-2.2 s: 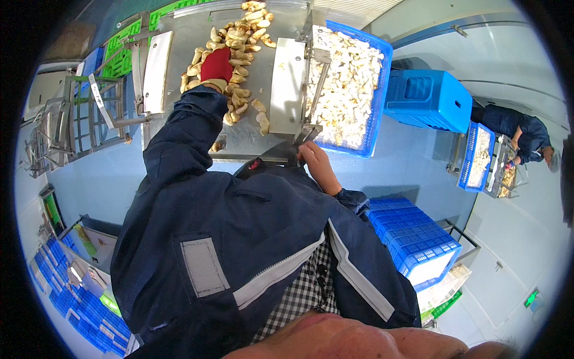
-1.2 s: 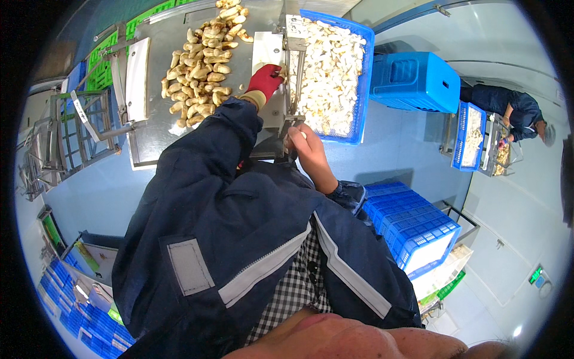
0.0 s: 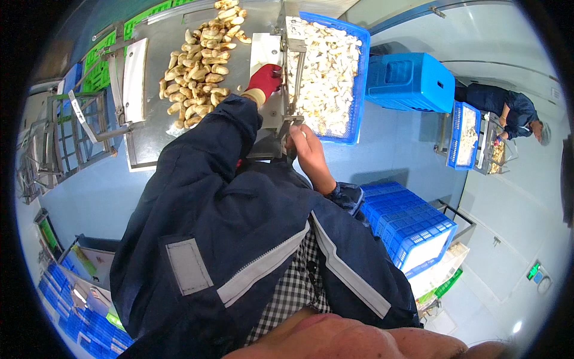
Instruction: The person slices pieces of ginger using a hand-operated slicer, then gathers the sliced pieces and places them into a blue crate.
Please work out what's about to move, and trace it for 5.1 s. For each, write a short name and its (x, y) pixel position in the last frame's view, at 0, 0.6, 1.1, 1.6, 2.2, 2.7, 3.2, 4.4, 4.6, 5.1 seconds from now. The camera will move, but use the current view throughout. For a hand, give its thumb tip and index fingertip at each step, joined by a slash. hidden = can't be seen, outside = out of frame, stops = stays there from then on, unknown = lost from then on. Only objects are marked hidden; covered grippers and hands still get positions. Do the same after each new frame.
left hand: (283, 78)/(282, 69) (286, 76)/(285, 68) (287, 70)/(286, 61) (232, 64)/(228, 62) (284, 72)/(278, 66) (279, 75)/(277, 68) (282, 76)/(279, 70) (280, 75)/(280, 67) (283, 73)/(283, 65) (299, 75)/(300, 69)

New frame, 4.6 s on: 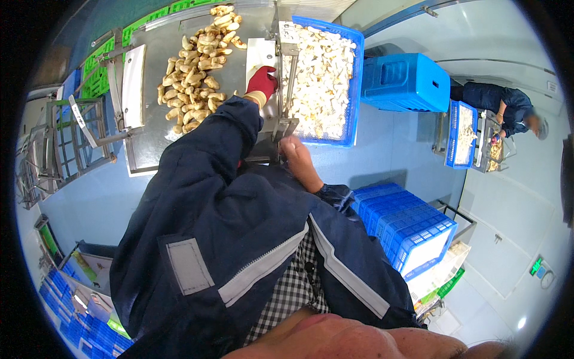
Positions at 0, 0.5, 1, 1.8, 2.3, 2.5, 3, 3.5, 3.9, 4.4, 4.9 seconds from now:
left hand: (274, 79)/(274, 71) (290, 79)/(290, 74) (215, 83)/(216, 78) (277, 79)/(276, 74) (277, 77)/(278, 74) (267, 77)/(268, 75) (266, 76)/(268, 75) (274, 75)/(275, 71) (277, 78)/(277, 70) (291, 77)/(291, 72) (232, 98)/(231, 87)

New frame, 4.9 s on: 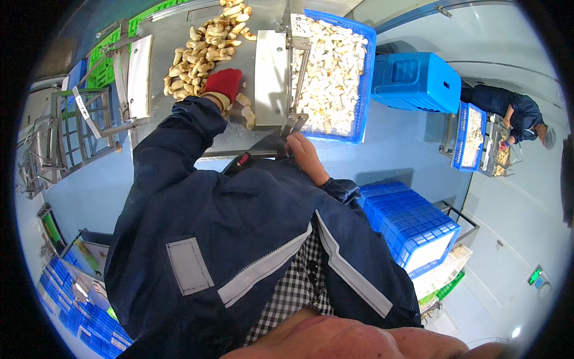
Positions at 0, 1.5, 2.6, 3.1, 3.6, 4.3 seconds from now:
metal slicer blade arm: (298, 79) (297, 78) (301, 79) (301, 78) (310, 80) (288, 82)
left hand: (241, 90)/(240, 78) (285, 68)/(283, 64) (289, 70)/(288, 63) (282, 66)/(283, 63) (299, 70)/(298, 65) (237, 58)/(240, 53)

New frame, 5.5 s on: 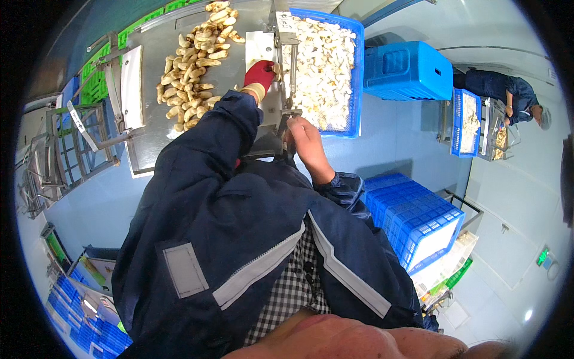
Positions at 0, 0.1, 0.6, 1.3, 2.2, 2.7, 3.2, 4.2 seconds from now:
metal slicer blade arm: (289, 75) (293, 76) (287, 77) (289, 76) (287, 77) (280, 74) (277, 81) (277, 81)
left hand: (274, 68)/(274, 66) (277, 69)/(276, 65) (272, 73)/(272, 67) (276, 71)/(277, 65) (278, 69)/(277, 66) (275, 58)/(276, 50) (258, 72)/(261, 59) (250, 77)/(253, 66)
right hand: (291, 120)/(289, 133) (295, 121)/(292, 134) (292, 125)/(288, 135) (290, 131)/(288, 141) (286, 136)/(285, 141) (283, 133)/(282, 138) (299, 115)/(298, 111) (291, 87)/(294, 75)

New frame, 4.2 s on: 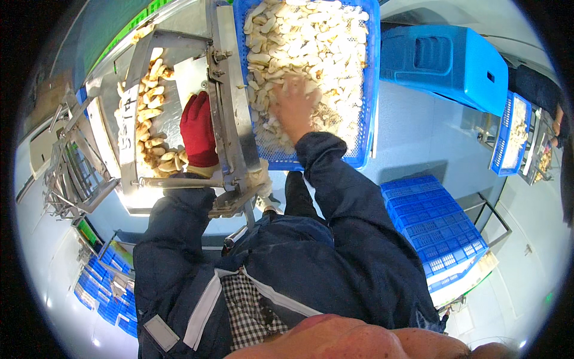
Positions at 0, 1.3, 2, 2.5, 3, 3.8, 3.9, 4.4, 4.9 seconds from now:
heap of pale ginger slices: (308, 74) (312, 78) (307, 89) (306, 99) (306, 106) stops
right hand: (278, 100)/(281, 82) (268, 90)/(269, 71) (275, 144)/(271, 127) (282, 145)/(274, 133) (271, 145)/(264, 138) (266, 176)/(264, 166) (263, 173)/(262, 165) (272, 179)/(276, 168) (268, 160)/(262, 148)

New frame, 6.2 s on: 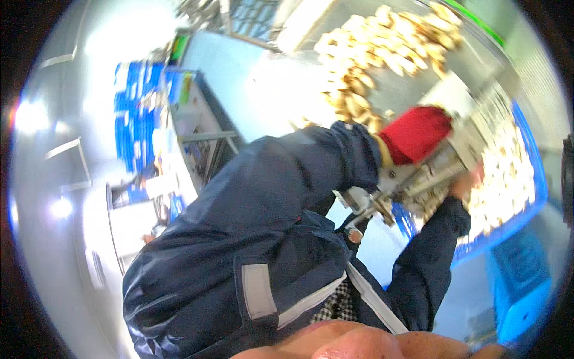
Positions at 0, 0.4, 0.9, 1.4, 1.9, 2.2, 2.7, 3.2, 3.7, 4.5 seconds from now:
heap of pale ginger slices: (491, 180) (492, 188) (496, 184) (500, 186) (496, 192) (466, 176) (455, 190) (454, 193) (457, 190) (498, 178)
left hand: (439, 143)/(448, 129) (442, 149)/(442, 140) (440, 147)/(440, 140) (441, 146)/(442, 139) (441, 151)/(442, 144) (427, 142)/(438, 131) (423, 130)/(436, 120) (424, 126)/(438, 119) (421, 130)/(436, 120) (441, 153)/(440, 144)
right hand: (468, 160)/(474, 154) (447, 194)/(455, 176) (468, 208)/(479, 203) (478, 219)/(487, 219) (474, 222)/(483, 219) (455, 224)/(467, 222) (425, 220)/(440, 213) (399, 199)/(401, 190) (423, 183)/(428, 171) (474, 161)/(484, 153)

